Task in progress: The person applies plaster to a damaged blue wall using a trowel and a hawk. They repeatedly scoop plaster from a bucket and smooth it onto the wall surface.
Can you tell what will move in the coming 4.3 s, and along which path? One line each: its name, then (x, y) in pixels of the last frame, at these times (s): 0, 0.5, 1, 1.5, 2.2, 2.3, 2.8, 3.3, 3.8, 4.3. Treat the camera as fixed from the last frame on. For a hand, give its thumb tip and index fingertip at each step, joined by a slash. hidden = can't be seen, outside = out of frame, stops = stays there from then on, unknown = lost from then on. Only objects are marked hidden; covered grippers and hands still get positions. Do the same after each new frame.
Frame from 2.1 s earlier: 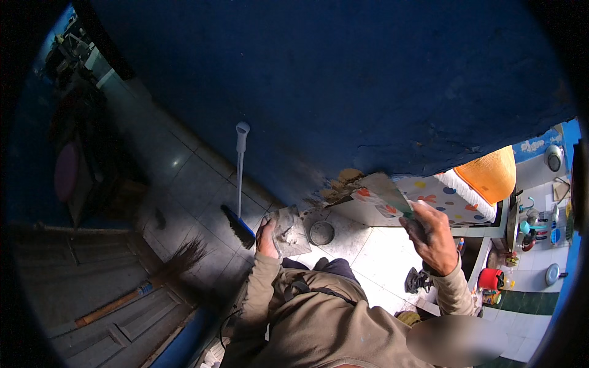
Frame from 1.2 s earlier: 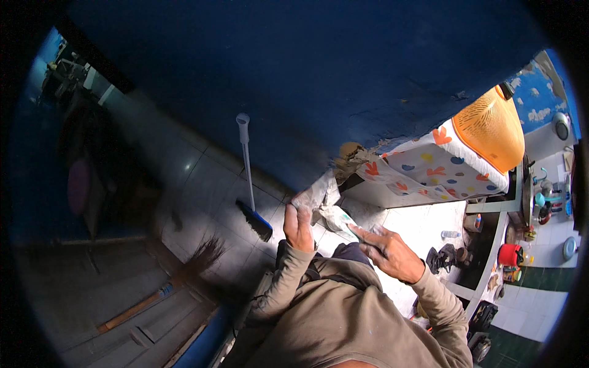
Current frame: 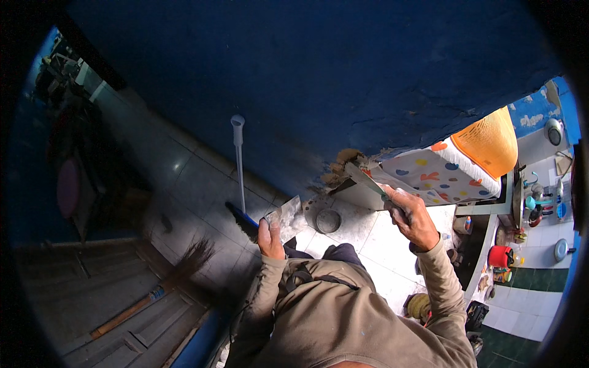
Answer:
green-handled putty knife: (379, 192) (398, 179) (415, 187) (362, 219) (363, 235) (363, 235) (354, 230) (318, 218) (323, 203) (320, 161)
flat metal plaster hawk: (286, 220) (281, 220) (273, 221) (274, 220) (266, 226) (266, 226) (262, 197) (244, 169) (231, 183) (225, 144)
left hand: (274, 222)/(274, 221) (269, 221)/(269, 225) (262, 221)/(262, 212) (258, 218)/(257, 211) (247, 225)/(244, 215) (247, 224)/(244, 215) (250, 193)/(248, 185) (234, 153)/(244, 152) (227, 164)/(235, 165) (225, 130)/(234, 130)
right hand: (393, 212)/(383, 187) (416, 201)/(404, 171) (420, 215)/(422, 192) (367, 237)/(373, 220) (371, 238)/(361, 246) (369, 237)/(362, 244) (356, 234)/(354, 224) (311, 225)/(327, 216) (305, 206)/(332, 202) (294, 160)/(324, 166)

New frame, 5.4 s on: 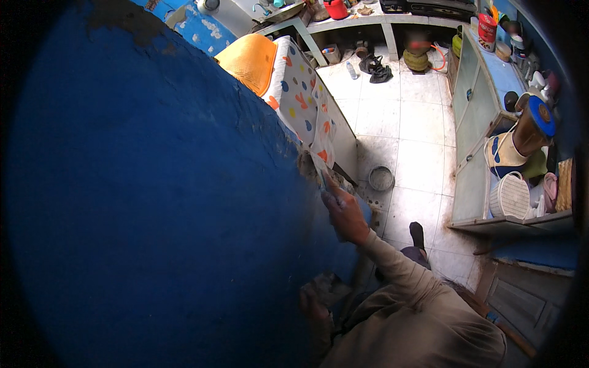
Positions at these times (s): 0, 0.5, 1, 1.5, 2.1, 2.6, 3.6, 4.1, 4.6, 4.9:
green-handled putty knife: (322, 179) (336, 204) (314, 206) (333, 221) (382, 233) (402, 228) (338, 227) (388, 219) (421, 214) (417, 228)
flat metal plaster hawk: (326, 290) (325, 286) (312, 295) (320, 282) (343, 237) (364, 213) (332, 287) (356, 270) (388, 237) (392, 220)
left hand: (311, 293)/(306, 287) (311, 288)/(310, 279) (301, 300)/(294, 294) (312, 280)/(302, 269) (326, 228)/(319, 223) (355, 218)/(352, 212) (330, 291)/(322, 287) (350, 267)/(345, 268) (380, 228)/(380, 228) (385, 208)/(384, 213)
right hand: (325, 198)/(327, 170) (336, 223)/(336, 198) (310, 227)/(316, 200) (345, 232)/(337, 212) (396, 245)/(380, 229) (413, 221)/(400, 227) (339, 241)/(340, 219) (394, 226)/(387, 227) (422, 215)/(418, 218) (420, 226)/(415, 232)

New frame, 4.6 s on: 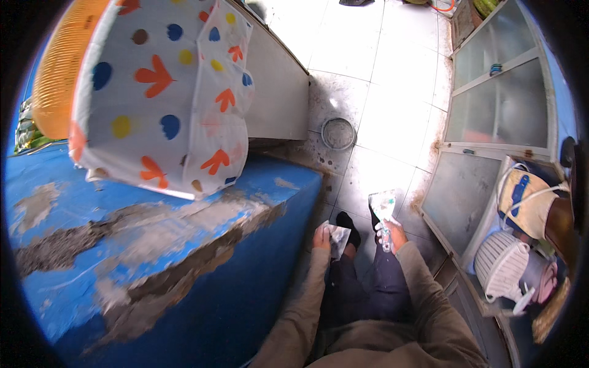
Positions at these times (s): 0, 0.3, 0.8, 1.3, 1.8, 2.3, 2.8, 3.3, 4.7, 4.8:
green-handled putty knife: (385, 217) (377, 221) (382, 211) (386, 206) (395, 192) (406, 172) (395, 193) (393, 194) (403, 205) (407, 202)
flat metal plaster hawk: (335, 239) (348, 198) (337, 164) (344, 179) (358, 207) (371, 216) (368, 230) (365, 231) (368, 200) (368, 198)
small round plaster bucket: (338, 133) (338, 133) (338, 133) (358, 150) (382, 168) (395, 175) (392, 185) (390, 188) (380, 159) (380, 159)
left hand: (326, 228)/(327, 223) (339, 182)/(337, 186) (334, 151)/(328, 158) (348, 163)/(346, 161) (368, 187)/(359, 176) (380, 199)/(367, 182) (382, 209)/(363, 188) (379, 212)/(359, 188) (359, 192)/(362, 192) (359, 192)/(361, 190)
right hand: (386, 220)/(380, 219) (381, 220)/(373, 225) (387, 214)/(376, 215) (390, 209)/(388, 212) (405, 169)/(406, 165) (409, 184)/(411, 181) (398, 200)/(404, 197) (394, 200)/(395, 199) (405, 209)/(403, 206) (407, 208)/(407, 203)

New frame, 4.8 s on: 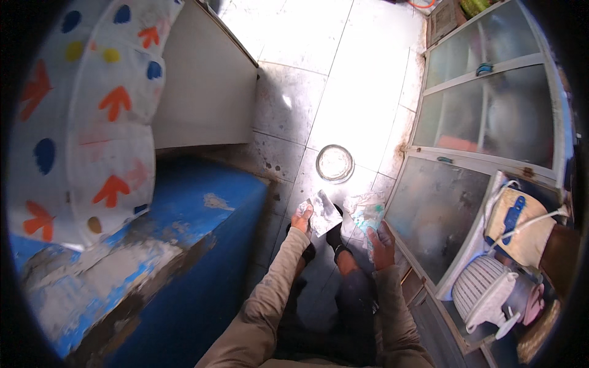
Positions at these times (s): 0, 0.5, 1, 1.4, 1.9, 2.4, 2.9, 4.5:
green-handled putty knife: (370, 222) (383, 286) (424, 258) hidden (451, 323) (211, 324) (157, 298) (173, 288)
flat metal plaster hawk: (321, 213) (301, 257) (333, 367) (304, 362) outside outside outside outside
left hand: (310, 206)/(312, 202) (287, 242)/(287, 222) outside/(254, 333) (241, 365)/(230, 328) outside/(187, 355) outside outside outside
right hand: (371, 230)/(370, 223) (401, 286)/(394, 280) (434, 278)/(450, 255) unknown

